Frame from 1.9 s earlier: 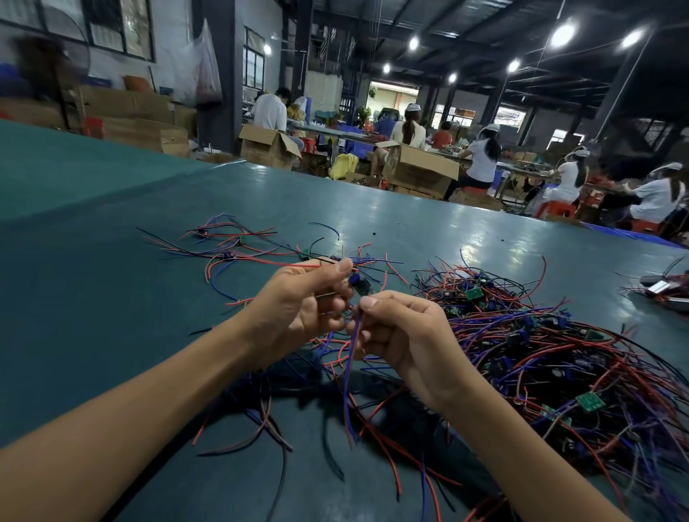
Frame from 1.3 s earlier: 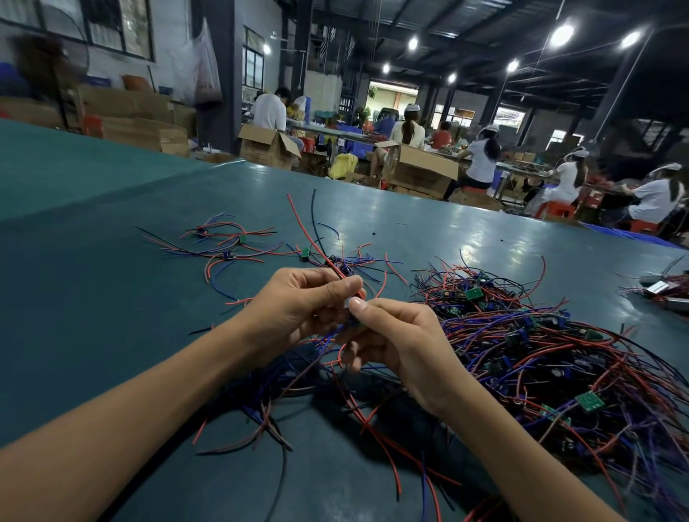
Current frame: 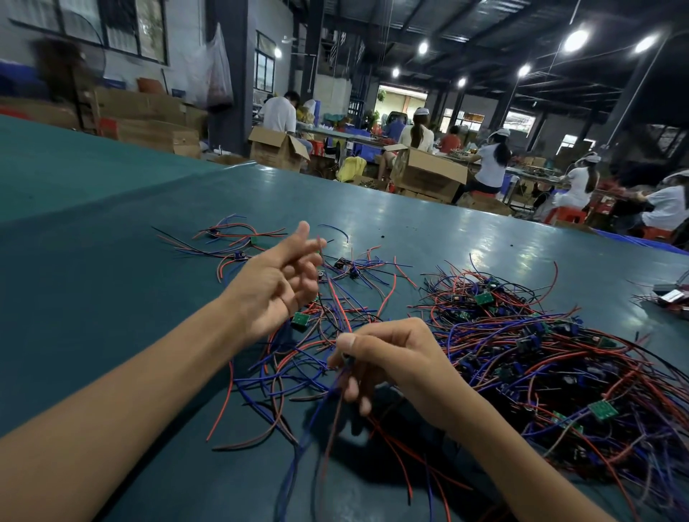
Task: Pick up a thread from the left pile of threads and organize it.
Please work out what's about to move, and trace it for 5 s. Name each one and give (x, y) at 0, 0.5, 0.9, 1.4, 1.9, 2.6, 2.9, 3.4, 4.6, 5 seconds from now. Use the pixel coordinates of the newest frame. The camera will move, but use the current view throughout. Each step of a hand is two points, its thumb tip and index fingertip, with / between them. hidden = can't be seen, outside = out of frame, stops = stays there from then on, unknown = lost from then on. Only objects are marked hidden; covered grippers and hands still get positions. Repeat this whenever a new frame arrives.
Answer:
small circuit board with colored wires: (348, 361) (369, 300) (357, 290) (356, 287) (313, 259) (329, 262) (327, 267) (322, 274) (440, 250) (559, 319)
left hand: (312, 228)/(330, 249) (369, 287)/(385, 295) (358, 279)/(378, 293) (354, 268)/(380, 284) (310, 243)/(332, 255) (321, 242)/(365, 261) (321, 246)/(364, 268) (321, 255)/(331, 276) (331, 264)/(341, 260) (308, 271)/(308, 274)
right hand: (338, 336)/(332, 365) (372, 288)/(342, 310) (358, 296)/(337, 318) (357, 309)/(344, 330) (332, 340)/(324, 364) (338, 308)/(312, 362) (337, 311)/(312, 356) (331, 318)/(328, 346) (484, 254)/(476, 248) (614, 325)/(595, 318)

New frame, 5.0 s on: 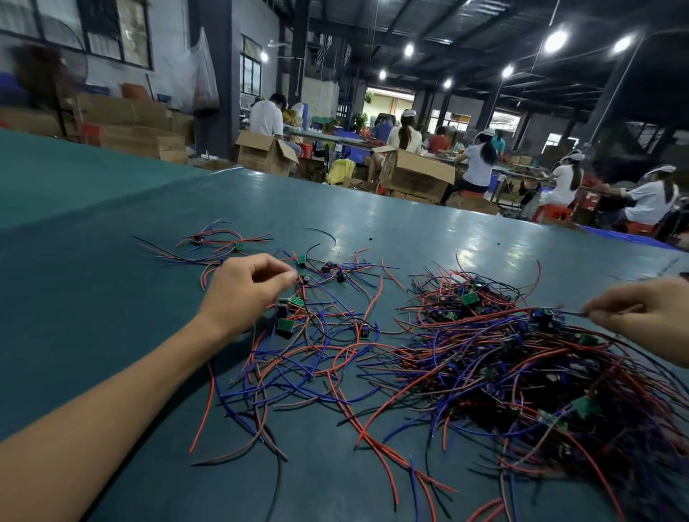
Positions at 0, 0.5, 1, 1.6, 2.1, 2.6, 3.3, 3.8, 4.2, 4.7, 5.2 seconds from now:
small circuit board with colored wires: hidden hidden hidden hidden (291, 307) (297, 257) (314, 264) (322, 279) (299, 253) (332, 255) (345, 268)
loose pile of red and blue wires: (301, 350) (301, 350) (301, 350) (280, 372) (273, 365) (262, 352) (297, 340) stops
left hand: (292, 276)/(292, 280) (299, 300)/(301, 298) (306, 304)/(303, 304) (323, 319)/(320, 319) (298, 310)/(295, 302) (292, 270)/(303, 247) (318, 266)/(299, 262) (331, 273)/(326, 271) (305, 263)/(308, 236) (334, 257)/(328, 247) (316, 254)/(325, 250)
right hand: (595, 322)/(577, 315) (414, 360)/(403, 357) (391, 345)/(385, 339) (332, 361)/(312, 347) (320, 381)/(284, 356) (316, 395)/(261, 356) (338, 319)/(329, 307) (377, 292)/(359, 283) (371, 309)/(358, 290) (354, 305)/(354, 270) (351, 319)/(358, 275)

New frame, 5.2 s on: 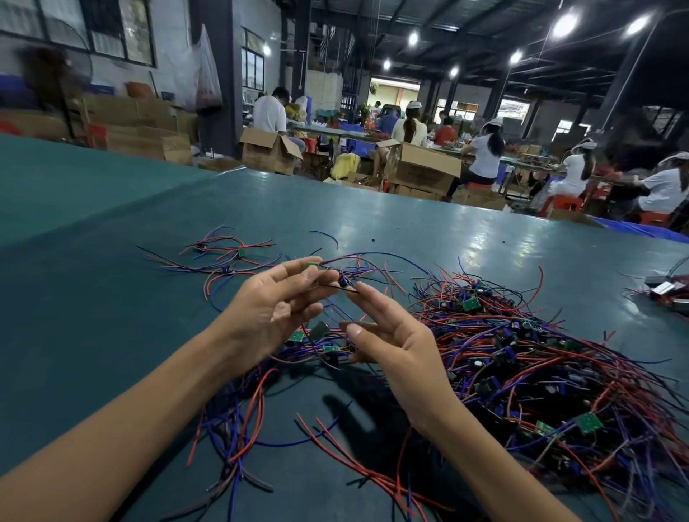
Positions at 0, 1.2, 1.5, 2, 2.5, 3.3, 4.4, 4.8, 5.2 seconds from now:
small circuit board with colored wires: (342, 280) (331, 274) (353, 287) (361, 267) (371, 198) (418, 236) (512, 175) (517, 209) hidden
small circuit board with colored wires: hidden hidden hidden hidden (346, 249) (361, 263) (483, 222) (505, 252) hidden
left hand: (313, 268)/(323, 261) (333, 290)/(328, 271) (333, 301)/(346, 290) (331, 347)/(331, 332) (319, 320)/(351, 276) (318, 265)/(326, 268) (292, 286)/(303, 291) (294, 287)/(306, 294) (316, 306)/(316, 317)
right hand: (349, 331)/(356, 286) (361, 318)/(365, 298) (362, 298)/(366, 294) (355, 260)/(365, 250) (370, 208)/(351, 192) (421, 242)/(402, 223) (515, 171)/(494, 158) (517, 228)/(505, 214) (404, 286)/(409, 273)

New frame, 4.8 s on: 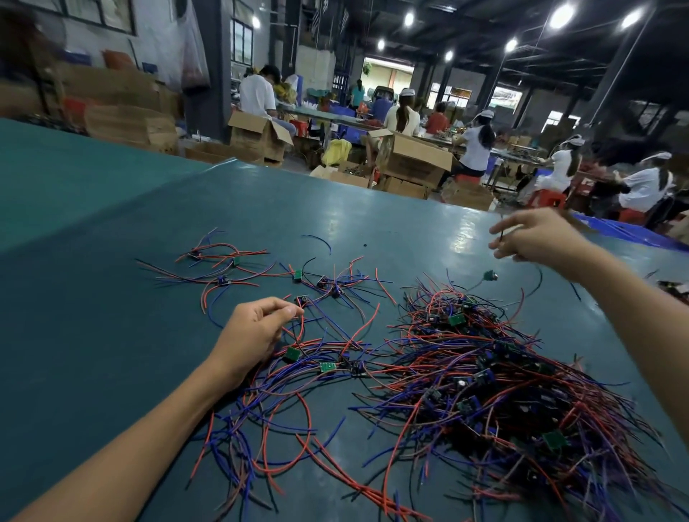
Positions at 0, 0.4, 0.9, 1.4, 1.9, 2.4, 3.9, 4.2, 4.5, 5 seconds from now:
loose pile of red and blue wires: (291, 375) (291, 375) (293, 351) (295, 349) (276, 358) (295, 378) (294, 373) (300, 359) (320, 361) (297, 371)
left hand: (291, 306)/(302, 313) (311, 323)/(311, 334) (355, 291)/(346, 267) (322, 314)/(319, 332) (214, 239)/(194, 231) (319, 344)/(324, 323) (311, 364)/(310, 319) (298, 352)/(300, 317) (311, 363)/(321, 299) (264, 328)/(287, 314)
right hand: (502, 254)/(491, 240) (395, 306)/(399, 291) (301, 348)/(313, 329) (304, 353)/(330, 319) (302, 348)/(321, 316) (330, 331)/(344, 311) (273, 459)/(293, 378) (285, 365)/(298, 315) (356, 335)/(339, 304) (327, 358)/(317, 341)

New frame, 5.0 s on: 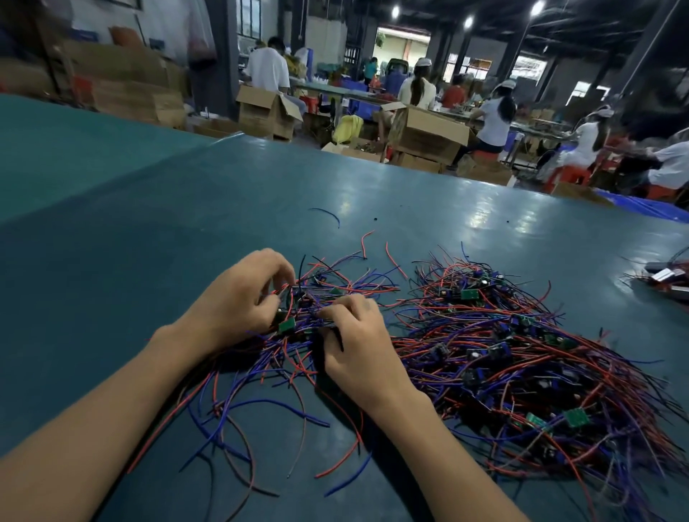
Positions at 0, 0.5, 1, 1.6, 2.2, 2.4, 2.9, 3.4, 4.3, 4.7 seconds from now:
small circuit board with colored wires: hidden (295, 297) (292, 272) (288, 237) (311, 259) (330, 278) (342, 283) (472, 192) hidden hidden
left hand: (267, 298)/(291, 284) (304, 303)/(308, 294) (297, 260)/(308, 237) (283, 246)/(298, 225) (313, 275)/(323, 243) (322, 293)/(337, 263) (323, 297)/(336, 260) (285, 294)/(302, 280) (278, 309)/(281, 296) (300, 276)/(291, 258)
right hand: (333, 329)/(323, 312) (326, 333)/(312, 297) (336, 320)/(324, 296) (335, 322)/(323, 296) (330, 306)/(322, 289) (343, 285)/(322, 291) (348, 283)/(335, 288) (480, 198)/(461, 201) (377, 297)/(370, 288) (354, 335)/(349, 324)

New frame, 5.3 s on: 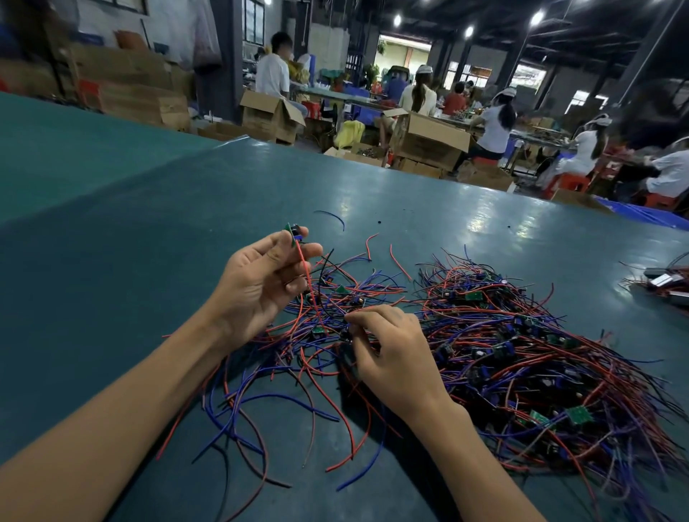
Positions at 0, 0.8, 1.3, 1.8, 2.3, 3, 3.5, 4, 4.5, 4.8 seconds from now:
small circuit board with red and black wires: (295, 232) (285, 234) (352, 282) (451, 180) hidden hidden hidden hidden hidden hidden
small circuit board with colored wires: hidden hidden hidden hidden hidden hidden (264, 212) (347, 299) (347, 334) (333, 362)
left hand: (289, 239)/(308, 236) (279, 233)/(298, 234) (349, 289)/(347, 278) (335, 337)/(332, 327) (328, 332)/(324, 316) (319, 284)/(315, 288) (257, 209)/(275, 218) (338, 296)/(355, 297) (348, 327)/(346, 325) (334, 357)/(334, 350)
right hand: (358, 333)/(350, 319) (370, 313)/(362, 298) (385, 292)/(339, 301) (479, 189)/(451, 200) (463, 265)/(464, 259) (348, 342)/(337, 319) (342, 333)/(334, 320) (359, 307)/(346, 288) (360, 298)/(348, 306) (362, 296)/(352, 306)

